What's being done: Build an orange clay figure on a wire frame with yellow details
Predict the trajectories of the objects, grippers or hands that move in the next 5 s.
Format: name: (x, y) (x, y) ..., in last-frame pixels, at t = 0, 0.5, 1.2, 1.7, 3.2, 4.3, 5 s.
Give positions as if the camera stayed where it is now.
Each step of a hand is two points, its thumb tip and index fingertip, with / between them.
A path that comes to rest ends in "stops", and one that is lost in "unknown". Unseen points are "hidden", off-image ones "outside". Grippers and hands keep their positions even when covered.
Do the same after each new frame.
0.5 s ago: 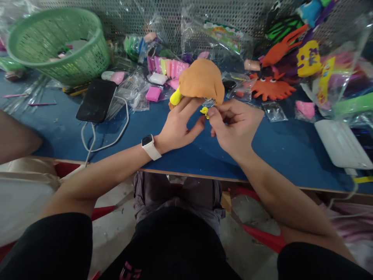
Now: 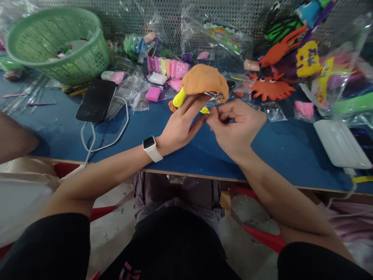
orange clay figure on wire frame: (205, 83) (198, 78) (199, 80) (204, 80) (206, 130) (204, 140) (207, 142)
left hand: (203, 117)/(215, 98) (206, 115)/(205, 98) (207, 115)/(205, 99) (209, 114)/(213, 96) (204, 104)/(196, 105) (202, 116)/(199, 110) (206, 116)/(199, 112)
right hand: (208, 104)/(215, 121) (211, 106)/(211, 118) (220, 97)/(225, 87) (206, 104)/(209, 88) (203, 115)/(203, 120) (198, 118)/(200, 117) (194, 122)/(201, 116)

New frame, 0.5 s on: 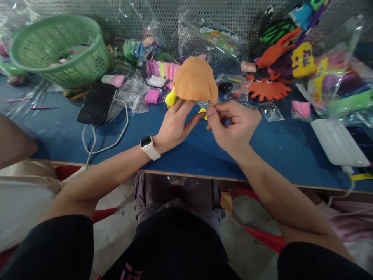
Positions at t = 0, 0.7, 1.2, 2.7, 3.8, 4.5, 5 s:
orange clay figure on wire frame: (195, 81) (196, 83) (200, 82) (204, 131) (203, 140) stops
left hand: (203, 116)/(203, 100) (204, 116)/(203, 100) (206, 115)/(210, 98) (201, 105)/(194, 106) (200, 117)/(196, 111) (204, 117)/(196, 113) (195, 121)/(194, 117)
right hand: (207, 107)/(208, 119) (217, 99)/(221, 89) (204, 105)/(206, 90) (201, 116)/(201, 121) (196, 119)/(198, 118) (192, 123)/(199, 117) (195, 122)/(193, 116)

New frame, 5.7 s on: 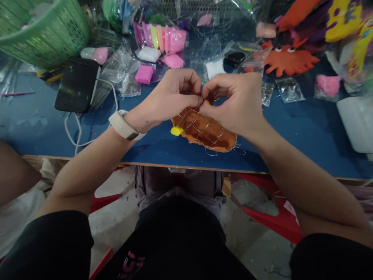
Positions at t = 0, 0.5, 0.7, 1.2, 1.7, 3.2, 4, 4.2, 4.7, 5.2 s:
orange clay figure on wire frame: (205, 129) (204, 127) (204, 127) (207, 128) (196, 93) (199, 102) (209, 84) (206, 85) (210, 78) (211, 79)
left hand: (200, 104)/(198, 97) (197, 104)/(194, 99) (200, 100)/(194, 97) (191, 114)/(194, 106) (198, 88)/(204, 69) (180, 96)/(189, 92) (200, 102)/(192, 74) (200, 97)/(194, 75) (202, 96)/(200, 94) (199, 95)/(196, 103)
right hand: (197, 106)/(194, 102) (198, 106)/(197, 105) (196, 104)/(195, 100) (195, 104)/(203, 100) (222, 107)/(202, 75) (202, 119)/(195, 86) (212, 103)/(213, 69) (209, 102)/(210, 67) (210, 99)/(214, 64) (208, 101)/(214, 63)

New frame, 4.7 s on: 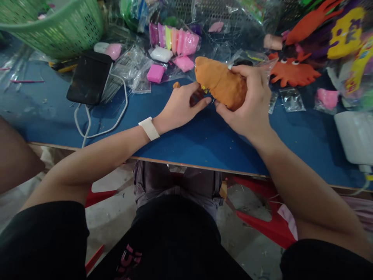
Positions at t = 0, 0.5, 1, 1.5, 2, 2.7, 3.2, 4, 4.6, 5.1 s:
orange clay figure on wire frame: (221, 82) (221, 83) (221, 85) (220, 87) (219, 105) (219, 106) (218, 107) (224, 101) (235, 85) (272, 48)
yellow clay lump: (223, 103) (223, 103) (223, 103) (223, 103) (223, 103) (223, 103) (223, 103) (223, 103) (223, 103) (213, 109)
left hand: (211, 99)/(208, 97) (208, 98)/(204, 105) (206, 99)/(201, 110) (200, 108)/(193, 109) (185, 92)/(199, 79) (202, 115)/(217, 78) (202, 113)/(217, 72) (203, 115)/(224, 79) (205, 105)/(210, 63) (209, 117)/(219, 104)
right hand: (219, 102)/(227, 69) (217, 104)/(226, 68) (217, 106)/(227, 75) (216, 107)/(224, 73) (217, 126)/(223, 89) (215, 125)/(223, 90) (227, 117)/(226, 87) (228, 108)/(233, 90) (259, 80)/(246, 82) (301, 56)/(258, 63)

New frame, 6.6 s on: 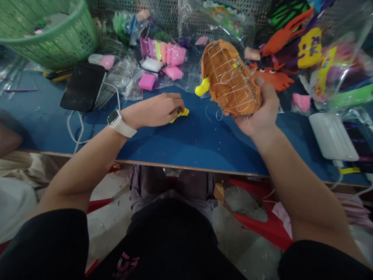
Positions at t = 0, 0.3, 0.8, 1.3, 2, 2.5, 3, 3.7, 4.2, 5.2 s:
orange clay figure on wire frame: (230, 79) (230, 79) (229, 79) (227, 81) (229, 80) (229, 80) (230, 79) (225, 84) (227, 83) (219, 61)
yellow clay piece: (174, 119) (176, 115) (174, 113) hidden hidden hidden (171, 100) (177, 93) (179, 126) (190, 82)
left hand: (177, 111)/(182, 115) (179, 117)/(178, 117) (183, 117)/(186, 116) (174, 113)/(183, 120) (183, 112)/(188, 116) (182, 113)/(179, 115) (186, 91)/(183, 96) (184, 107)/(186, 100) (185, 133)/(182, 128) (192, 86)/(192, 77)
right hand: (256, 72)/(233, 80) (254, 74)/(237, 83) (254, 73)/(233, 83) (252, 74)/(230, 82) (252, 77)/(232, 83) (253, 80)/(231, 82) (254, 78)/(231, 82) (246, 82)/(231, 88) (246, 82)/(233, 85) (237, 79)/(239, 56)

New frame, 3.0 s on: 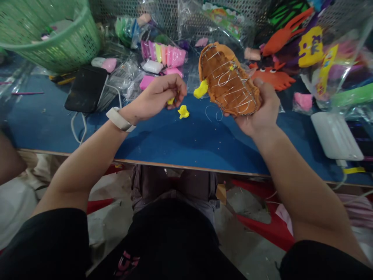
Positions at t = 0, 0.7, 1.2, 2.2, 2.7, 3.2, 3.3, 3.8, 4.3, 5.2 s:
orange clay figure on wire frame: (229, 79) (224, 84) (226, 83) (217, 62) (212, 71) (212, 75) (212, 75) (209, 78) stops
yellow clay piece: (171, 101) (176, 94) (179, 126) (190, 83) (193, 87) (190, 88) (189, 88) (185, 87) (185, 87) (183, 84)
left hand: (185, 92)/(183, 96) (184, 108)/(186, 100) (185, 133)/(183, 128) (191, 86)/(191, 78) (189, 90)/(192, 86) (186, 79)/(188, 83) (187, 76)/(188, 83) (199, 88)/(188, 91) (182, 79)/(184, 87) (180, 77)/(176, 84)
right hand: (253, 78)/(230, 82) (245, 82)/(231, 88) (245, 82)/(232, 85) (235, 79)/(237, 57) (228, 92)/(233, 60) (224, 97)/(234, 63) (223, 97)/(234, 63) (219, 97)/(227, 66) (217, 92)/(223, 72) (213, 90)/(221, 73)

